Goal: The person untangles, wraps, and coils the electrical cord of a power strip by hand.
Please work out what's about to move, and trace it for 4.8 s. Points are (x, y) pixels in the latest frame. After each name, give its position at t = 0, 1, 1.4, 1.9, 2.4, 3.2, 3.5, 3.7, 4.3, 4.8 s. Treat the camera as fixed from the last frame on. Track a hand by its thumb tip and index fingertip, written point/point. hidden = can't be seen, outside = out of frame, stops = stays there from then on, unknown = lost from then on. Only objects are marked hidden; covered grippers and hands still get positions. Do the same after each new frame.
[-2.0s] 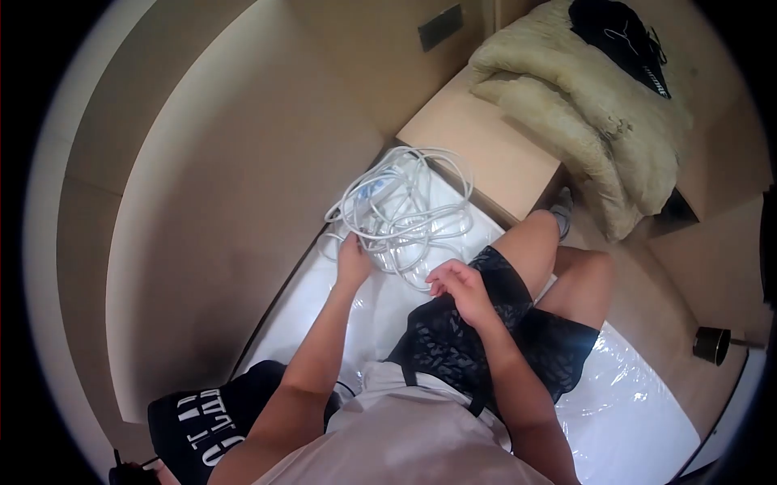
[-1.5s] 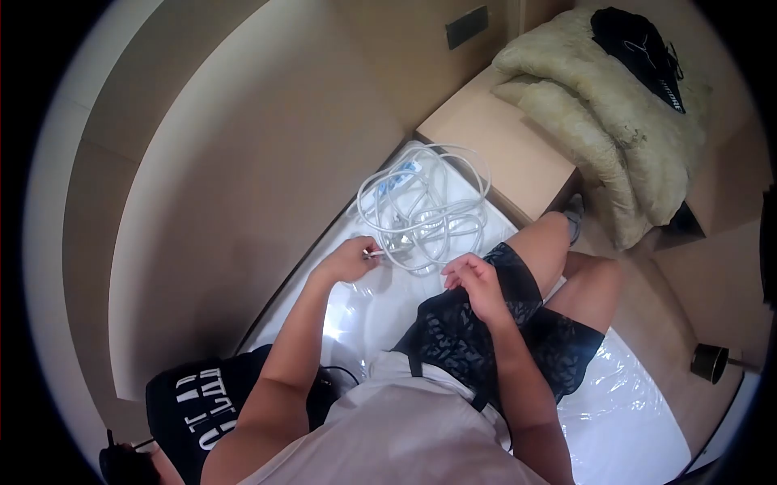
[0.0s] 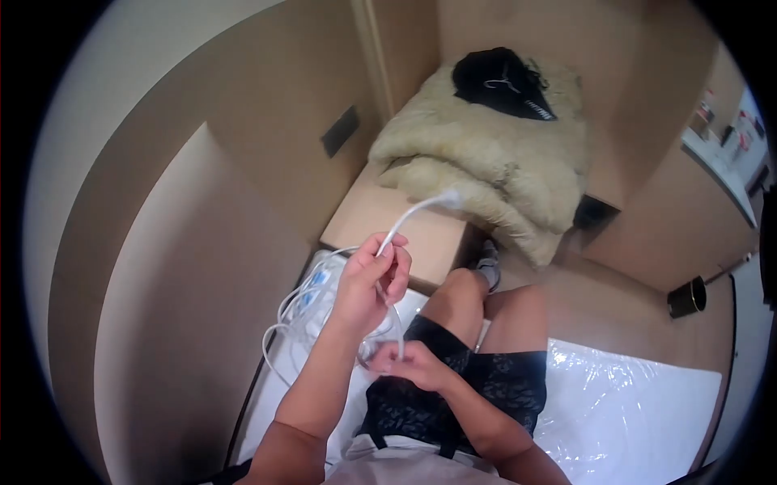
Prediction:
white power strip cord: (370, 291) (437, 269) (422, 265) (377, 265) (327, 289) (272, 363) (268, 363) (266, 367) (255, 377) (320, 367)
left hand: (393, 252)/(404, 242) (452, 259)/(477, 234) (440, 251)/(461, 256) (379, 232)/(402, 226) (329, 252)/(352, 253) (219, 322)/(241, 332) (207, 328)/(228, 330) (205, 339)/(230, 335) (187, 377)/(202, 364) (363, 387)/(364, 360)
right hand: (385, 364)/(376, 351) (487, 266)/(474, 274) (453, 293)/(465, 279) (450, 299)/(449, 290) (392, 341)/(383, 331) (362, 384)/(369, 377) (351, 397)/(355, 384) (343, 407)/(343, 392) (348, 394)/(344, 391) (333, 362)/(333, 350)

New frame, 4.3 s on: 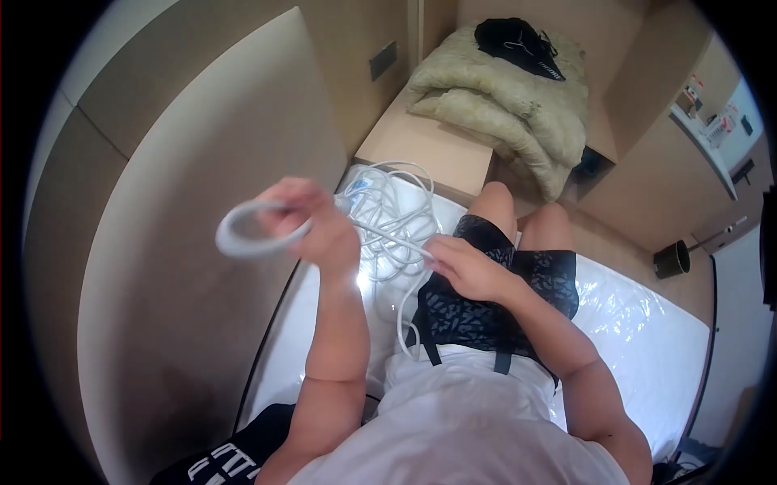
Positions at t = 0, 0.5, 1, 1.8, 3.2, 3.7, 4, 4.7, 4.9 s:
white power strip cord: (354, 226) (424, 218) (399, 212) (355, 195) (326, 208) (420, 227) (429, 229) (416, 212) (414, 218)
left hand: (294, 188)/(304, 190) (468, 236)/(457, 219) (393, 197)/(413, 226) (299, 165)/(339, 163) (265, 167)/(269, 173) (407, 199)/(438, 214) (440, 260)/(452, 251) (412, 217)/(428, 259) (419, 214)/(433, 231)
right hand: (437, 262)/(432, 259) (455, 195)/(454, 184) (424, 178)/(423, 176) (424, 242)/(429, 246) (426, 263)/(434, 268) (449, 206)/(456, 202) (451, 208)/(460, 193) (469, 181)/(458, 201) (449, 206)/(444, 223)

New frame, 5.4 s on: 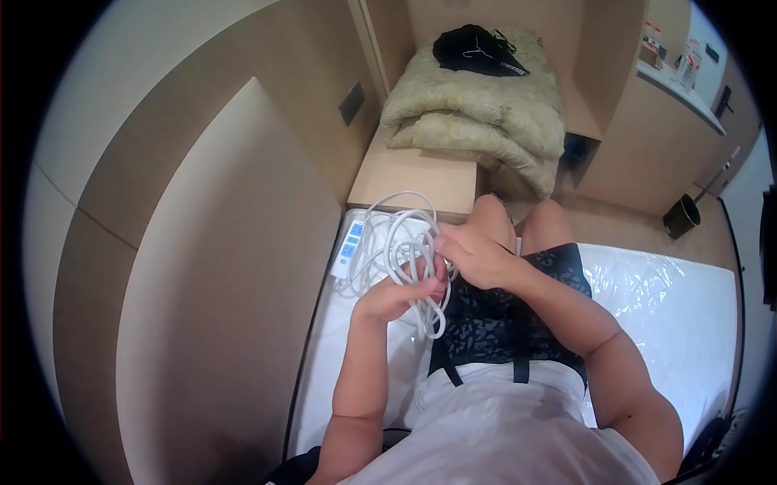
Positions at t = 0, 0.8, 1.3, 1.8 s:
white power strip cord: (413, 264) (425, 269) (412, 262) (348, 267)
left hand: (426, 274)/(441, 274) (451, 280)/(450, 278) (417, 246)/(420, 235) (290, 263)/(307, 261)
right hand: (436, 234)/(436, 251) (427, 215)/(432, 236) (410, 220)/(406, 216) (412, 272)/(413, 269)

